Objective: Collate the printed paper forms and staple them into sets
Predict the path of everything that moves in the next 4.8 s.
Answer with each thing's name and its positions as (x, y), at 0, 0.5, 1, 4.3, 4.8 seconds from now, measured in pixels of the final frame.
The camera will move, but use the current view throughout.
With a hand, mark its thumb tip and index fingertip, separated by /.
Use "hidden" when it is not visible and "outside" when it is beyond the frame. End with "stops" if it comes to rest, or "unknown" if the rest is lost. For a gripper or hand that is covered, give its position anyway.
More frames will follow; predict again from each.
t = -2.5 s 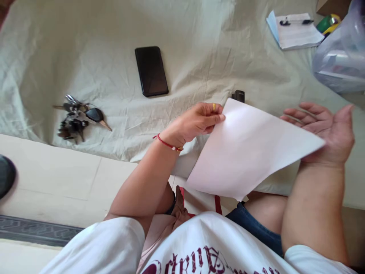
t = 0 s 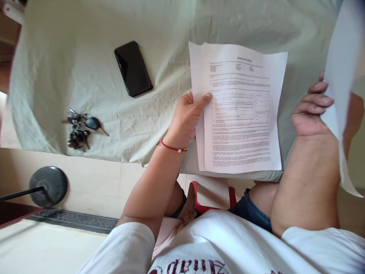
stack of printed paper forms: (238, 109) (239, 109) (232, 115) hidden hidden

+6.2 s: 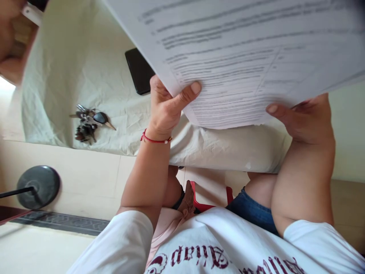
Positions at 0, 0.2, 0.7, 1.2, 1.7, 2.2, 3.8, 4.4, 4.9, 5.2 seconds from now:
stack of printed paper forms: (240, 65) (248, 63) (248, 67) (251, 83) (257, 79) (255, 83) (247, 90) (245, 91) (248, 92) (263, 70)
left hand: (204, 80)/(197, 74) (210, 85)/(204, 84) (222, 101)/(218, 94) (221, 98)/(217, 108) (225, 99)/(225, 111) (215, 86)/(222, 100) (209, 127)/(206, 133) (209, 128)/(203, 132) (210, 129)/(204, 135) (217, 127)/(216, 135)
right hand: (266, 108)/(275, 88) (271, 108)/(280, 71) (266, 95)/(268, 81) (259, 106)/(260, 94) (266, 100)/(267, 94) (265, 99)/(268, 96) unknown

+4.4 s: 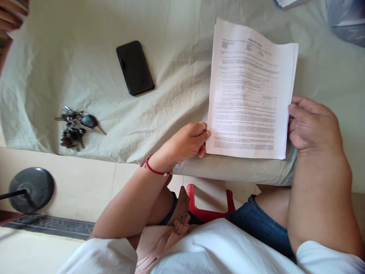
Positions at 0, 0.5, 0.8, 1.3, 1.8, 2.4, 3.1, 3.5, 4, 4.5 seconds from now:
stack of printed paper forms: (251, 93) (255, 94) (274, 69) (296, 37) (311, 36) (315, 74) (283, 41) (251, 92) (251, 146) (250, 153)
left hand: (209, 134)/(202, 139) (210, 134)/(204, 142) (219, 133)/(218, 141) (229, 111)/(222, 103) (232, 136)/(231, 116) (231, 129)/(225, 125) (230, 113)/(235, 113) (206, 80)/(219, 99) (233, 109)/(236, 130) (219, 105)/(225, 108)
right hand: (279, 102)/(283, 102) (281, 102)/(284, 99) (304, 92)/(309, 87) (336, 88)/(340, 71) (318, 96)/(323, 81) (275, 125)/(291, 101) (287, 113)/(282, 96) (287, 107)/(274, 103) (304, 101)/(292, 103) (289, 108)/(282, 110)

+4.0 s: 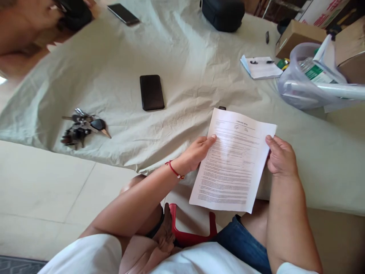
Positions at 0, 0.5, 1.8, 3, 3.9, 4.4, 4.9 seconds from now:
stack of printed paper forms: (233, 161) (232, 167) (228, 184) (210, 180) (217, 174) (221, 174) (223, 171)
left hand: (221, 132)/(223, 147) (212, 128)/(216, 131) (225, 142)/(224, 150) (206, 136)/(204, 141) (205, 133)/(202, 138) stops
right hand: (265, 134)/(260, 134) (257, 137)/(254, 138) (231, 141)/(225, 135) (231, 137)/(231, 143) (253, 135)/(254, 132) (246, 141)/(252, 135) (251, 143)/(256, 136)

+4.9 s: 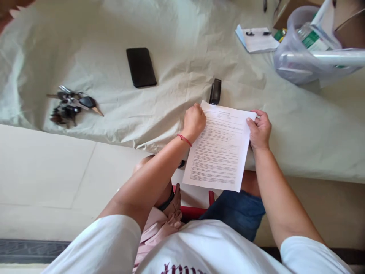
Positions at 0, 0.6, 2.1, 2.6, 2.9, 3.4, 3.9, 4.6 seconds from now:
stack of printed paper forms: (220, 147) (221, 147) (222, 152) (218, 170) (216, 182) (215, 188) (221, 195) (223, 192)
black stapler: (216, 91) (216, 91) (216, 91) (213, 103) (213, 116) (213, 126) (215, 125) (211, 125)
left hand: (199, 111)/(201, 114) (199, 108)/(198, 111) (198, 132)/(194, 137) unknown
right hand: (246, 118)/(251, 113) (248, 115)/(251, 111) (245, 104)/(248, 94) (202, 98)/(202, 90) (204, 110)/(202, 104) (204, 115)/(203, 111) (201, 106)/(203, 105) (201, 111)/(202, 106)

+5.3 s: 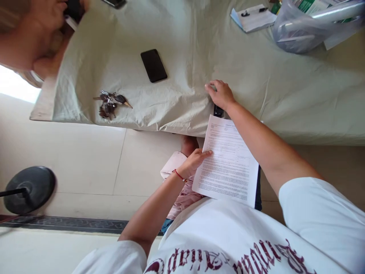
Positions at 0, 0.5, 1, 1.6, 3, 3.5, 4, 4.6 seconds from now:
stack of printed paper forms: (227, 161) (223, 171) (226, 169) (229, 154) (217, 154) (208, 155) (218, 155) (218, 156)
single printed form sheet: hidden hidden hidden hidden (249, 151) (239, 154) (260, 150) (259, 151)
left hand: (217, 152)/(215, 157) (210, 164)/(210, 165) (210, 166)/(211, 163) (215, 150)/(213, 152) (215, 149)/(211, 152) (213, 149)/(211, 153) (214, 148)/(211, 152) (216, 153)/(211, 154)
right hand: (203, 82)/(206, 83) (251, 150)/(248, 143) (253, 147)/(236, 153) (247, 153)/(242, 148) (265, 149)/(263, 148) (253, 151)/(251, 149) (275, 148)/(275, 146) (274, 148)/(276, 146)

